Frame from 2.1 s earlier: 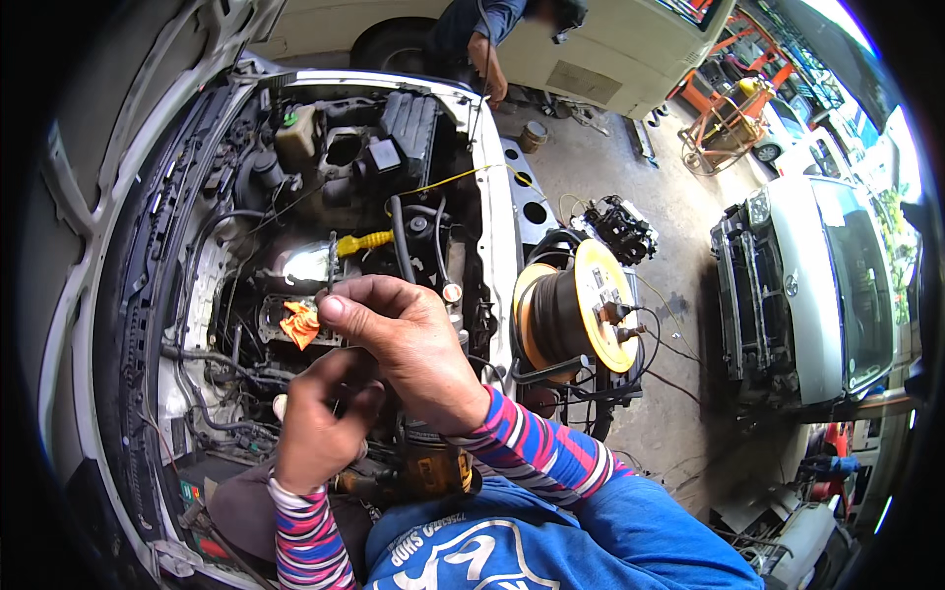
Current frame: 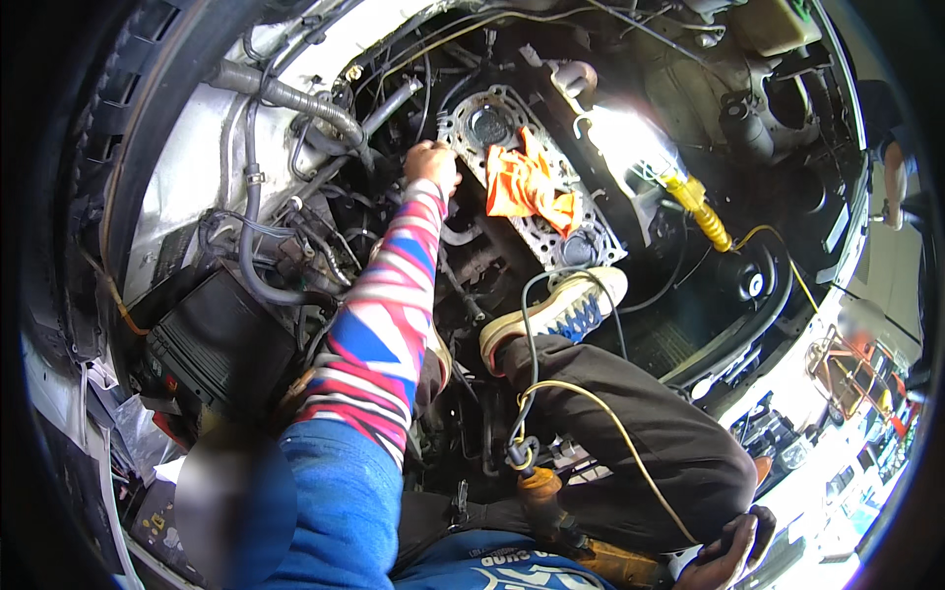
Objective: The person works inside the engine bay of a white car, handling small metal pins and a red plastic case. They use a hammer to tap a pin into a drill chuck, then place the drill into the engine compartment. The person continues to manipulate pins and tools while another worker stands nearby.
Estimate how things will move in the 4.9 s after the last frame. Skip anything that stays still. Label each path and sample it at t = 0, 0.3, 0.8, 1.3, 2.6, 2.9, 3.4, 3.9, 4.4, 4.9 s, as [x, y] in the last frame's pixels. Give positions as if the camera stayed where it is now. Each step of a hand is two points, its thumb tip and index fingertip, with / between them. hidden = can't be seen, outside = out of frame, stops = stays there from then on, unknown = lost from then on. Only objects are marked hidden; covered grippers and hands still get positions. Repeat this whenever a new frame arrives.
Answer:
red plastic case body: hidden [178, 347] [178, 347] hidden [364, 553] outside [607, 582] outside outside [521, 577]
long twist drill bit: hidden [486, 83] [521, 555] [137, 487] outside outside outside outside outside outside
yellow and grey electric drill: [605, 555] [605, 555] [605, 555] [599, 564] outside outside stops
left hand: [429, 122]/[435, 129] [480, 124]/[484, 127] [487, 562]/[533, 523] [153, 497]/[160, 481] outside outside outside outside outside outside
right hand: [749, 518]/[751, 507] [755, 516]/[752, 504] [698, 557]/[715, 543] outside outside outside outside outside outside outside

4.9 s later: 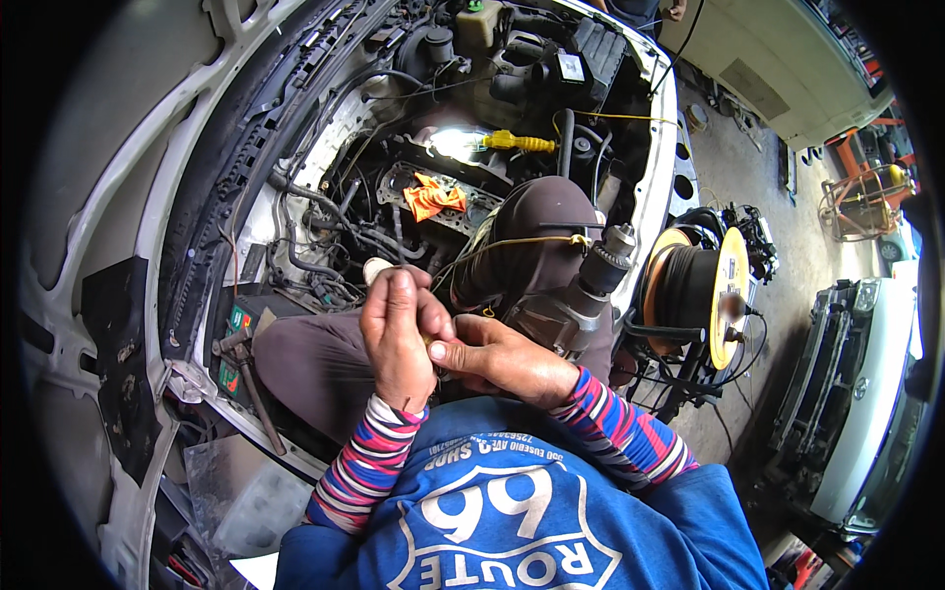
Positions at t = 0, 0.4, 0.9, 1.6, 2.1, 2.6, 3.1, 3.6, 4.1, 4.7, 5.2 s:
red plastic case body: [455, 325] [432, 337] [450, 337] [477, 337] [473, 341] [449, 354] [438, 352] [446, 334] [447, 339] [445, 351] [455, 353]
red case cap with yellow label: [462, 302] [421, 326] [399, 335] [358, 351] [315, 408] [366, 416] [398, 419] [421, 398] [412, 395] [403, 392] [333, 390]
long twist drill bit: [399, 239] [396, 239] [384, 218] [395, 283] [408, 349] hidden hidden hidden hidden hidden hidden
bunch of metal bits: hidden hidden hidden [477, 334] [473, 341] hidden hidden hidden hidden [417, 336] [431, 324]
left hand: [399, 271]/[424, 284] [389, 267]/[416, 278] [388, 248]/[415, 257] [319, 239]/[345, 233] [365, 367]/[361, 348] [431, 380]/[411, 371] [424, 319]/[431, 332] [409, 304]/[436, 329] [434, 311]/[424, 320] [409, 318]/[413, 320] [439, 321]/[433, 313]
right hand: [427, 347]/[429, 349] [429, 336]/[423, 345] [429, 324]/[427, 330] [435, 363]/[446, 344] [444, 361]/[444, 341] [449, 359]/[439, 340] [448, 360]/[443, 319] [452, 347]/[465, 313] [437, 357]/[434, 317] [442, 361]/[431, 327] [442, 340]/[434, 339]

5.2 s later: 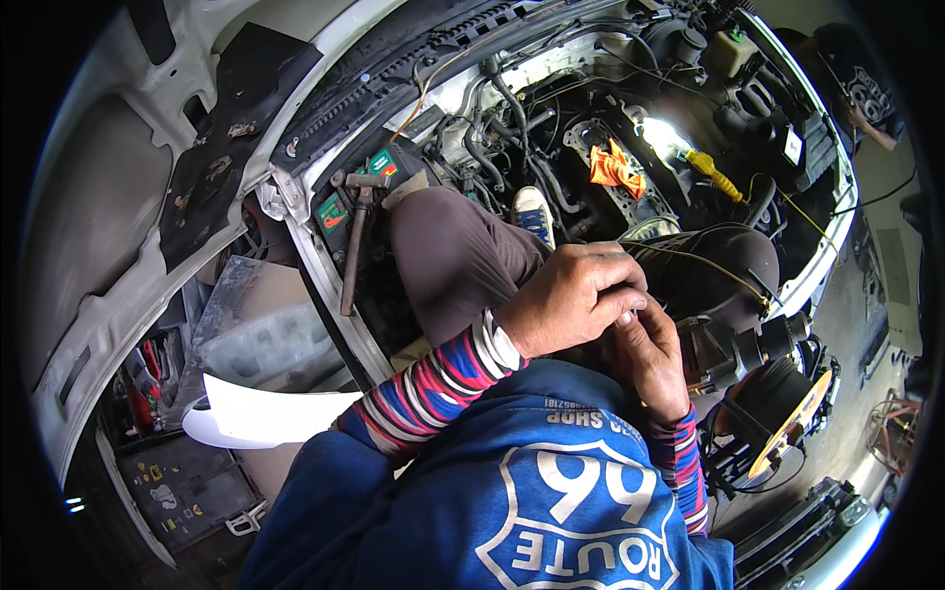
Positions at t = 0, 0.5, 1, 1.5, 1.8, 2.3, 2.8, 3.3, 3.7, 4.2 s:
red plastic case body: [619, 329] [631, 338] [635, 332] [637, 340] [645, 342] [628, 338] [624, 333] [647, 343] stops
red case cap with yellow label: [468, 289] [401, 248] [372, 273] [355, 288] [363, 270] [384, 228] [494, 305] [569, 333] [571, 330] [576, 327]
bunch of metal bits: [613, 288] [641, 286] [653, 283] [658, 283] [662, 279] [631, 282] [625, 278] [657, 284] [652, 286] [648, 289]
left hand: [637, 294]/[637, 284] [388, 167]/[399, 173] [363, 218]/[354, 221] [351, 237]/[345, 247] [348, 222]/[340, 230] [399, 146]/[405, 151] [556, 233]/[562, 227] [647, 287]/[655, 280] stops
right hand: [621, 310]/[607, 304] [637, 302]/[619, 297] [655, 293]/[635, 292] [660, 295]/[640, 292] [658, 301]/[642, 298] [631, 297]/[610, 291] [621, 293]/[605, 293] [651, 300]/[632, 292] stops

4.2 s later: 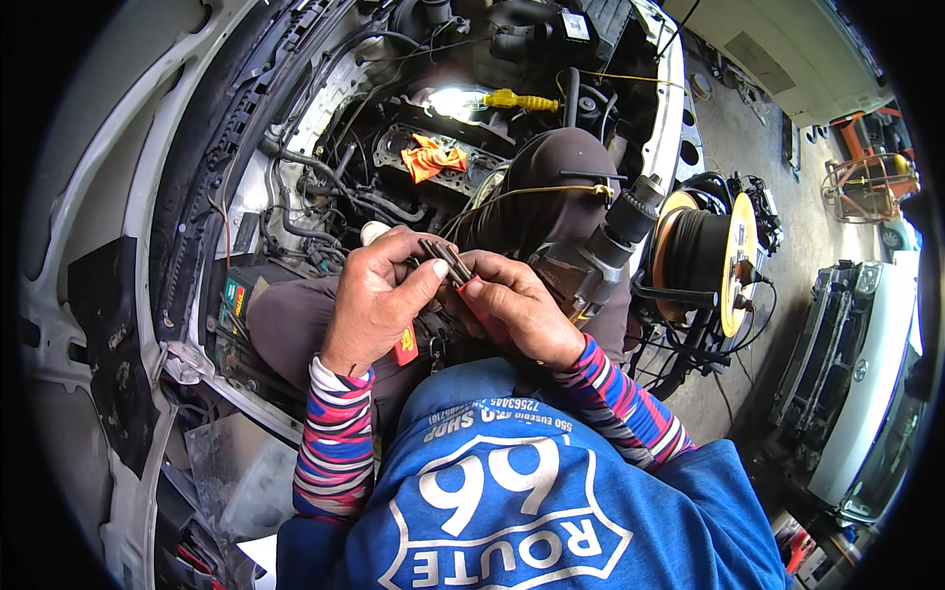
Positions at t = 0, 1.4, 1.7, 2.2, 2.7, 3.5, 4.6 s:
red case cap with yellow label: [405, 345] [394, 348] [362, 337] [366, 335] [393, 347] hidden [375, 202]
short metal bit: [436, 254] [441, 270] [396, 252] [396, 246] [432, 263] [430, 271] [379, 145]
bunch of metal bits: [455, 265] [469, 251] [468, 256] [472, 256] [463, 274] [451, 280] hidden
left hand: [445, 262]/[452, 252] [411, 256]/[412, 257] [345, 236]/[361, 234] [346, 233]/[361, 232] [401, 260]/[400, 251] [434, 284]/[436, 256] [368, 147]/[365, 144]
right hand: [465, 280]/[444, 280] [474, 265]/[458, 281] [472, 275]/[460, 288] [477, 280]/[461, 292] [473, 289]/[456, 304] [461, 297]/[442, 310] [480, 260]/[467, 286]

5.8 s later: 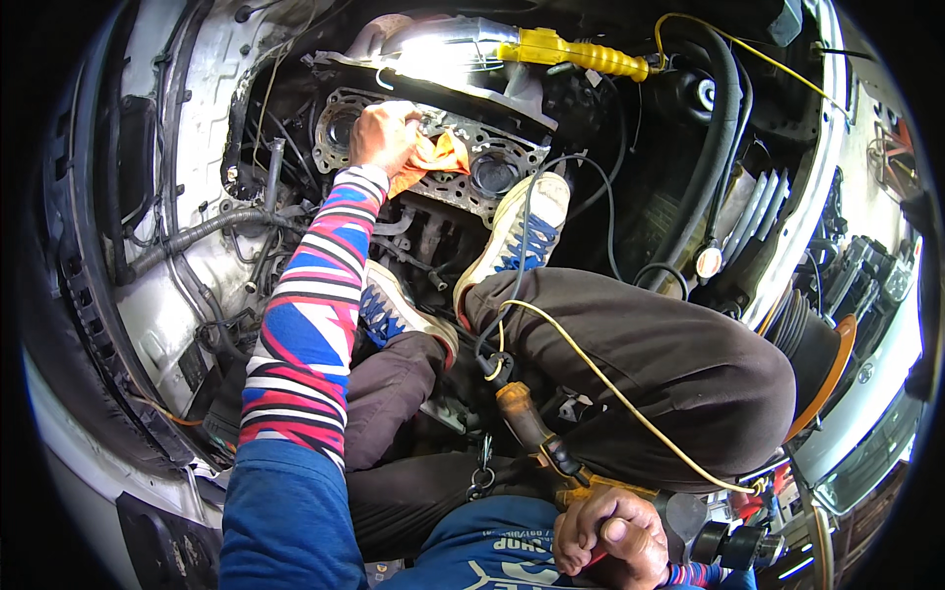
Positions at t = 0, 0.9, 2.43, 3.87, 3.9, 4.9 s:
red plastic case body: [594, 558] [583, 565] outside outside outside outside
left hand: [414, 121]/[416, 114] [411, 120]/[419, 110] outside outside outside outside
right hand: [621, 526]/[586, 541] [611, 534]/[578, 547] outside/[502, 589] [552, 560]/[515, 555] [546, 564]/[508, 557] [617, 582]/outside

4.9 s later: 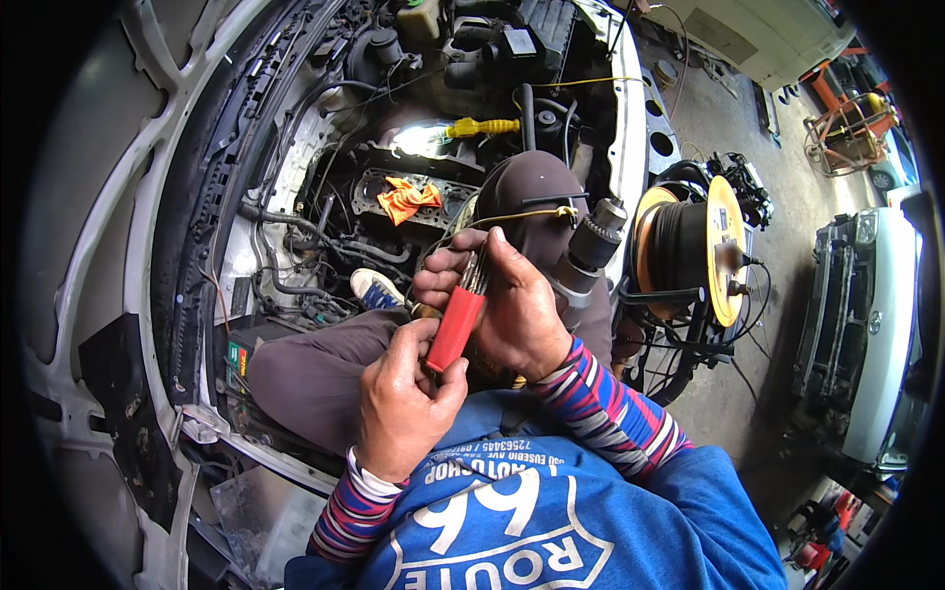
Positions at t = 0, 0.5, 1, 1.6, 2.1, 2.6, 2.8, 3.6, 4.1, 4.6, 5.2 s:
red plastic case body: [455, 329] [442, 335] [472, 358] [487, 369] [488, 371] [482, 364] [479, 366] [479, 371] [476, 366] [457, 343] [431, 349]
bunch of metal bits: [475, 271] [473, 264] [464, 277] [471, 301] [466, 299] [457, 302] [454, 305] [467, 310] [455, 301] [469, 290] [472, 293]
left hand: [461, 362]/[439, 328] [449, 360]/[426, 343] [489, 394]/[448, 378] [430, 313]/[424, 340] [475, 323]/[465, 331] [462, 324]/[461, 330] [459, 323]/[459, 322] [425, 307]/[444, 317] [457, 330]/[444, 336] [480, 372]/[444, 348] [437, 366]/[421, 342]
right hand: [498, 232]/[456, 239] [460, 266]/[442, 250] [458, 272]/[436, 263] [511, 241]/[426, 280] [513, 243]/[419, 280] [508, 249]/[418, 266] [470, 281]/[414, 295] [473, 271]/[421, 305] [457, 275]/[418, 303] [482, 244]/[455, 260] [478, 242]/[461, 250]

